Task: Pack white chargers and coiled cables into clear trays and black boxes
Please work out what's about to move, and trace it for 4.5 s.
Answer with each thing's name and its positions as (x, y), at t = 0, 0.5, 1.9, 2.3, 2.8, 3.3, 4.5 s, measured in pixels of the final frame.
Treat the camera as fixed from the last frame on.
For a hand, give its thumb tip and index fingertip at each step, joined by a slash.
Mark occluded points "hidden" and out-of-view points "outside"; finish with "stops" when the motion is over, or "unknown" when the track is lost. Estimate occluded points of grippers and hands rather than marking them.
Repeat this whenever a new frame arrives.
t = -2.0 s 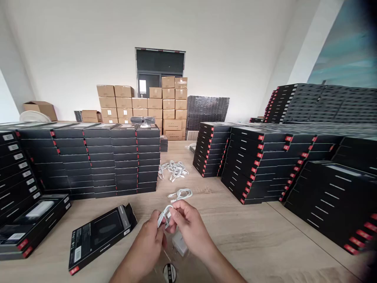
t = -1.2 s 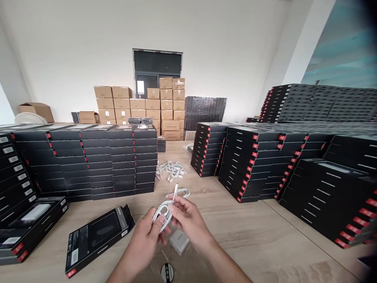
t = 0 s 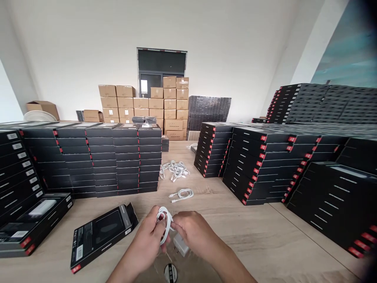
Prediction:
coiled white cable: (165, 223) (167, 223) (189, 217) (197, 211) (189, 214) (174, 211) (164, 224)
clear tray with white charger: (176, 257) (176, 257) (176, 257) (179, 231) (173, 210) (160, 199) (157, 209)
left hand: (170, 216)/(170, 224) (171, 214)/(170, 223) (159, 243)/(165, 229) (168, 229)/(169, 225) (175, 222)/(171, 214) (170, 216)/(165, 210) (161, 217)/(159, 196)
right hand: (173, 222)/(175, 236) (175, 221)/(177, 237) (189, 193)/(186, 194) (199, 188)/(196, 195) (193, 192)/(187, 197) (183, 200)/(178, 188) (172, 206)/(166, 202)

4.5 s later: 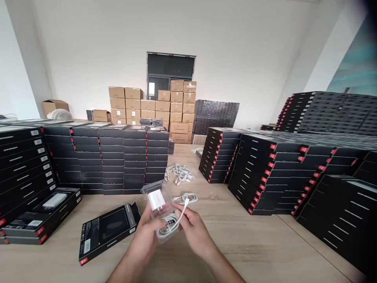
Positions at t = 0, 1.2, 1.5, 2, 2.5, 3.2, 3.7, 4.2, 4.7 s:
coiled white cable: (168, 226) (168, 233) (168, 236) (169, 238) (166, 238) (163, 237) (159, 233) stops
clear tray with white charger: (161, 211) (163, 217) (166, 221) (167, 222) (163, 222) (160, 220) (155, 216) stops
left hand: (165, 219)/(164, 199) (169, 222)/(169, 199) (169, 229)/(171, 203) (171, 229)/(171, 201) (168, 227)/(169, 202) (164, 226)/(165, 202) (159, 223)/(159, 200) (162, 223)/(160, 199) (162, 222)/(161, 199)
right hand: (176, 209)/(170, 205) (177, 206)/(176, 202) (176, 210)/(172, 199) (177, 209)/(171, 201) (174, 214)/(167, 205) (172, 217)/(166, 200) (172, 222)/(163, 198) (172, 216)/(164, 198) (171, 216)/(164, 200)

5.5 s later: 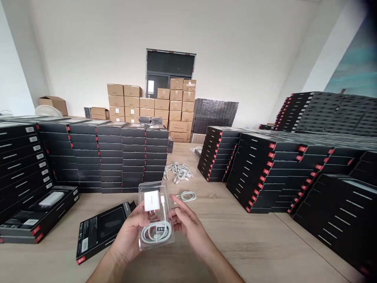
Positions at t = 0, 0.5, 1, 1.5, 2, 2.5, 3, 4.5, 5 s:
coiled white cable: (156, 232) (160, 248) (164, 228) (157, 205) (157, 216) hidden hidden hidden hidden
clear tray with white charger: (154, 215) (163, 230) (170, 215) (169, 200) (167, 210) (174, 213) (171, 225) hidden hidden
black retail box: hidden hidden (104, 234) (125, 223) (140, 220) (178, 219) (173, 222) (132, 210) (41, 202)
left hand: (152, 223)/(160, 196) (157, 229)/(161, 200) (131, 233)/(135, 212) (146, 221)/(147, 190) (155, 231)/(158, 193) (172, 222)/(159, 192) (157, 212)/(160, 209) (136, 224)/(138, 187) (40, 218)/(68, 189)
right hand: (177, 206)/(171, 194) (177, 207)/(174, 195) (187, 200)/(186, 194) (184, 202)/(188, 189) (179, 212)/(175, 202) (198, 195)/(191, 193) (185, 209)/(183, 210) (181, 203)/(177, 197) (181, 206)/(172, 202)

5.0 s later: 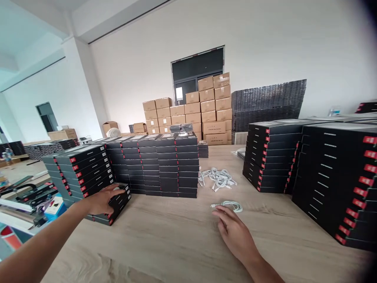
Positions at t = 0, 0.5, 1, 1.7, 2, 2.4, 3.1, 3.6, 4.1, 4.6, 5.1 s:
black retail box: outside outside outside (292, 224) (181, 219) (183, 213) (185, 225) (179, 220) (151, 225) (147, 228) (147, 228)
clear tray with white charger: hidden hidden hidden hidden (178, 214) hidden hidden hidden (214, 225) (214, 262) (205, 260)
coiled white cable: (230, 206) (230, 206) (230, 206) (230, 206) (230, 206) (230, 206) (230, 206) (230, 206) (230, 206) (229, 210) (208, 219)
left hand: (111, 209)/(124, 191) (105, 215)/(122, 206) (206, 238)/(219, 240) (211, 232)/(221, 227) (179, 205)/(186, 205) (188, 208)/(170, 188) (191, 243)/(208, 215) (191, 233)/(200, 205) (166, 224)/(167, 198) (210, 279)/(223, 258) (197, 215)/(201, 215)
right hand: (222, 219)/(212, 214) (226, 223)/(214, 215) (269, 238)/(252, 215) (327, 261)/(304, 229) (193, 248)/(189, 215) (194, 235)/(192, 220) (210, 242)/(200, 218) (211, 225)/(201, 221) (231, 210)/(228, 214) (232, 218)/(225, 206) (217, 208)/(211, 214)

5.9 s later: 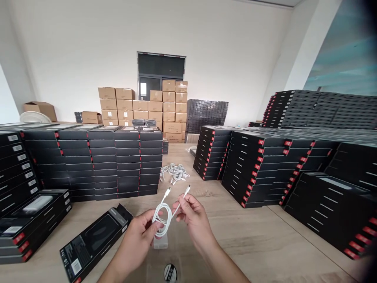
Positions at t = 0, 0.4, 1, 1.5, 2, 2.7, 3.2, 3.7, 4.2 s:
coiled white cable: (162, 219) (148, 213) (153, 223) (160, 241) (162, 218) (166, 220) (167, 218) (162, 218) (162, 221)
left hand: (165, 220)/(169, 217) (154, 209)/(155, 212) (160, 223)/(158, 234) (164, 250)/(169, 258) (153, 214)/(154, 214) (161, 220)/(164, 226) (168, 218)/(163, 220) (166, 219)/(164, 217) (162, 214)/(163, 213)
right hand: (180, 198)/(178, 200) (174, 203)/(172, 205) (153, 248)/(150, 233) (168, 214)/(164, 212) (171, 207)/(170, 209) (171, 211)/(165, 214) (167, 211)/(164, 215) (166, 207)/(166, 209) (172, 211)/(167, 205)

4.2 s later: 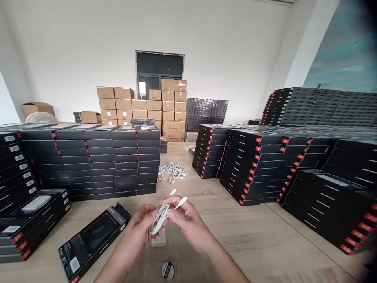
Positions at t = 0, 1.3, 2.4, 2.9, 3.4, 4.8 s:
coiled white cable: (159, 219) (158, 221) (168, 215) (166, 216) (165, 215) (163, 214)
left hand: (159, 212)/(161, 211) (155, 203)/(160, 222) (168, 215)/(172, 218) (164, 210)/(166, 222) (164, 210)/(164, 224) (161, 217)/(163, 224)
right hand: (169, 209)/(165, 203) (167, 205)/(165, 208) (179, 192)/(172, 205) (170, 211)/(166, 221) (179, 196)/(178, 199) (167, 205)/(166, 215)

